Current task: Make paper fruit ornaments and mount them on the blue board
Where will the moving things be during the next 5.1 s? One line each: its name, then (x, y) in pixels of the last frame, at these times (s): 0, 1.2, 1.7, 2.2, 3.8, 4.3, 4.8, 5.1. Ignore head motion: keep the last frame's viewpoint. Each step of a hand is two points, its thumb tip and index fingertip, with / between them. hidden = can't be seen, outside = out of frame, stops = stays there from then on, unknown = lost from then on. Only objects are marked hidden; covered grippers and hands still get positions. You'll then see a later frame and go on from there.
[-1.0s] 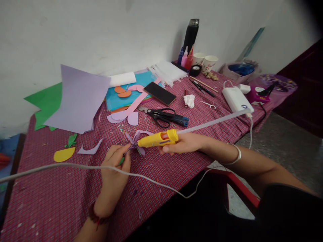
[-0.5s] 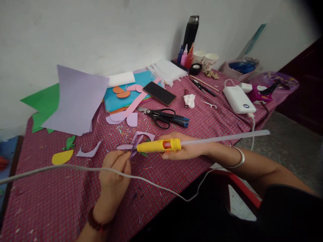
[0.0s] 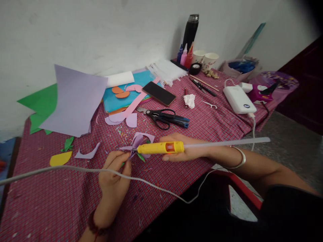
yellow hot glue gun: (163, 148) (164, 143) (167, 135) (208, 114) (177, 152) (200, 118) (204, 121) (204, 121)
purple paper fruit ornament: (133, 148) (133, 149) (132, 149) (135, 150) (140, 152) (125, 146) (115, 143) (121, 146)
left hand: (127, 158)/(132, 156) (127, 159)/(130, 154) (126, 160)/(129, 155) (129, 160)/(130, 159) (132, 165)/(135, 163) (121, 158)/(119, 157) (110, 159)/(109, 154) (115, 157)/(116, 157)
right hand: (162, 162)/(167, 154) (165, 158)/(167, 158) (170, 145)/(172, 153) (204, 122)/(209, 117) (174, 170)/(166, 166) (204, 124)/(201, 115) (149, 141)/(147, 142) (150, 143)/(150, 144)

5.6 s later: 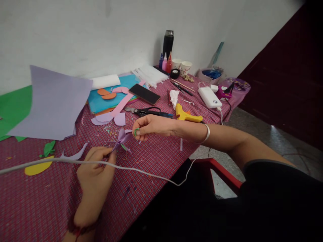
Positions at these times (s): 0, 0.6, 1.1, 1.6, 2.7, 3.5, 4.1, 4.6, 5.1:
purple paper fruit ornament: (120, 141) (123, 145) (125, 148) (164, 194) (168, 197) (120, 147) outside outside outside
small green paper leaf: (136, 132) (133, 140) (131, 153) (173, 187) (198, 201) (174, 176) outside outside outside
left hand: (114, 151)/(115, 152) (120, 152)/(119, 147) (128, 160)/(129, 161) (174, 207)/(171, 206) (192, 205)/(186, 207) (114, 156)/(101, 154) outside (172, 235)/(164, 225) (178, 229)/(168, 215)
right hand: (135, 135)/(134, 135) (128, 139)/(137, 141) (128, 154)/(134, 159) (163, 199)/(170, 195) (196, 214)/(188, 200) (174, 171)/(176, 170) outside outside (207, 237)/(208, 240)

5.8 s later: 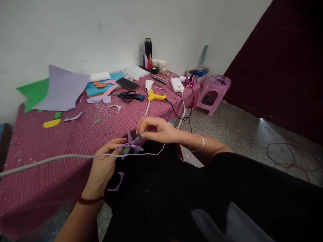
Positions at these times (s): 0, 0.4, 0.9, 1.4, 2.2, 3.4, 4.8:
purple paper fruit ornament: (130, 145) (130, 144) (133, 145) (132, 140) (134, 138) (133, 142) (132, 143)
left hand: (123, 147)/(122, 148) (123, 147)/(122, 146) (124, 145)/(123, 145) (126, 147)/(126, 144) (129, 149)/(130, 147) (128, 146)/(126, 144) (117, 149)/(120, 147)
right hand: (141, 137)/(143, 136) (137, 138)/(138, 139) (138, 139)/(138, 142) (137, 136)/(142, 137) (138, 135)/(143, 136) (139, 136)/(139, 137) (133, 142)/(132, 138)

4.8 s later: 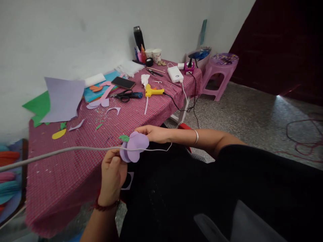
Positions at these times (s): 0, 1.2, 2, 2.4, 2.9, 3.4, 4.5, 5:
purple paper fruit ornament: (133, 147) (97, 104) (110, 122) (106, 119) stops
left hand: (118, 156)/(122, 151) (92, 108)/(90, 111) (104, 118)/(104, 118) (100, 117)/(100, 121) (103, 116)/(103, 117) (104, 118)/(104, 117) (100, 120)/(100, 119) (98, 115)/(97, 113)
right hand: (135, 144)/(133, 141) (101, 107)/(99, 105) (111, 113)/(110, 115) (107, 116)/(107, 117) (107, 112)/(107, 114) (107, 115)/(107, 115) (110, 114)/(110, 115) (110, 115)/(110, 116)

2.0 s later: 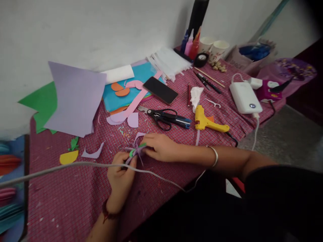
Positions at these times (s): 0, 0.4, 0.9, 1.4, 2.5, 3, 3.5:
left hand: (135, 158)/(134, 159) (129, 158)/(129, 163) (135, 158)/(135, 160) (135, 161)/(136, 162) (129, 160)/(130, 160) (129, 159)/(126, 152) (130, 163)/(124, 162)
right hand: (144, 150)/(142, 151) (139, 155)/(138, 154) (141, 153)/(141, 155) (142, 158)/(141, 159) (144, 154)/(143, 156) (143, 152)/(142, 153) (143, 150)/(143, 149)

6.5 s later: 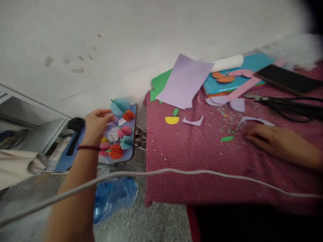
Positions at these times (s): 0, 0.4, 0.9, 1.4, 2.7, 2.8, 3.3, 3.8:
left hand: (116, 115)/(113, 112) (255, 118)/(255, 116) outside/(312, 116) (298, 103)/(291, 104) (272, 106)/(266, 109) (278, 108)/(273, 112) (226, 98)/(222, 103) (246, 103)/(238, 106)
right hand: (246, 139)/(248, 141) (270, 133)/(264, 128) outside/(315, 129) outside (272, 107)/(278, 107) (275, 107)/(278, 106) (282, 110)/(272, 105) (276, 105)/(270, 106)

